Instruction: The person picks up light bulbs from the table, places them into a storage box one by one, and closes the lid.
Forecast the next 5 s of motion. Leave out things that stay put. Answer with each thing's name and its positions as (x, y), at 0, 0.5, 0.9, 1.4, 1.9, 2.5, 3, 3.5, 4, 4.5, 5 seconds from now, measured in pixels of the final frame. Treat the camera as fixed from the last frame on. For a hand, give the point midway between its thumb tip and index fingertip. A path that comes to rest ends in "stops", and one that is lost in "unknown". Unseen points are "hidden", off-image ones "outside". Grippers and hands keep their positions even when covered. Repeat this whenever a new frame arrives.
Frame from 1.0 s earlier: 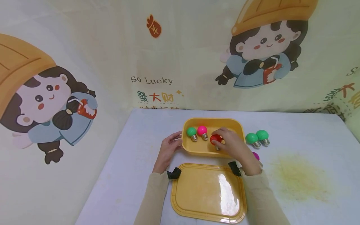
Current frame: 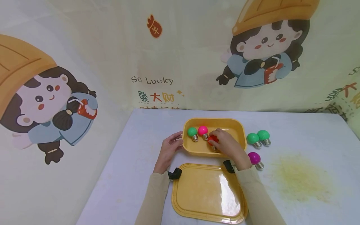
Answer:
right hand: (209, 141) (208, 140) (208, 140) (215, 139) (224, 143) (234, 146) (241, 149) (247, 153) (250, 154) (253, 158) (253, 159)

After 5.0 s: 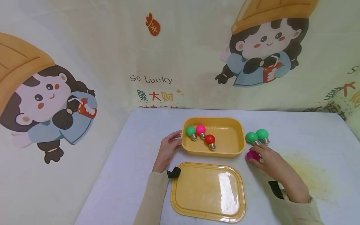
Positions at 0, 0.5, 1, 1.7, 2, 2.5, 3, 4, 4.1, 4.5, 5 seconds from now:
purple light bulb: (254, 157) (255, 152) (255, 148) (248, 143) (243, 142) (237, 139) (230, 140) (222, 142) stops
right hand: (252, 158) (253, 154) (253, 150) (245, 145) (241, 144) (235, 140) (229, 141) (219, 141) stops

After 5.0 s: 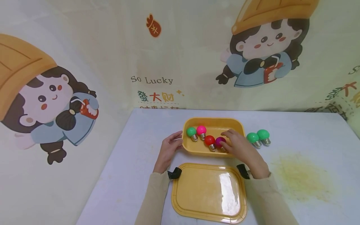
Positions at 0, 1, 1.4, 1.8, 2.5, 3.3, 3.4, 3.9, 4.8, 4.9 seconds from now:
right hand: (222, 141) (240, 141) (245, 141) (248, 140) (253, 141) stops

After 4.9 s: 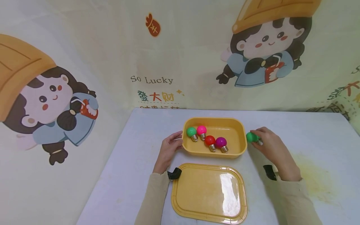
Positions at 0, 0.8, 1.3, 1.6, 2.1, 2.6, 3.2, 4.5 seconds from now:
green light bulb: (252, 137) (250, 132) (244, 131) (238, 132) (231, 133) (228, 134) (226, 135) (234, 134)
right hand: (254, 139) (251, 134) (244, 134) (239, 134) (232, 135) (229, 136) (227, 138) (240, 134)

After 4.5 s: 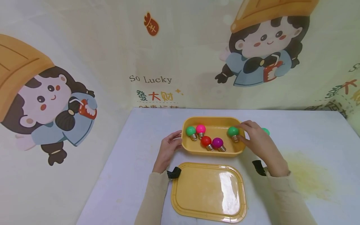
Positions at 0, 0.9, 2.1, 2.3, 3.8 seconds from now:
right hand: (239, 134) (252, 135) (261, 136) stops

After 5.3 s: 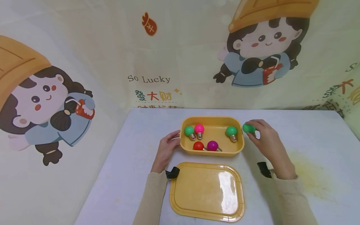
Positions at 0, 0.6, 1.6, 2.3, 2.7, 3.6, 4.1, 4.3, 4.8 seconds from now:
green light bulb: (249, 129) (238, 129) (224, 134) (221, 137) (221, 137) (223, 138) stops
left hand: (180, 136) (180, 136) (180, 136) (180, 136) (180, 136) (180, 135) (176, 137) (176, 140) (173, 148)
right hand: (249, 130) (238, 131) (223, 137) (220, 140) (220, 140) (224, 139) (231, 141) (235, 143) (241, 151)

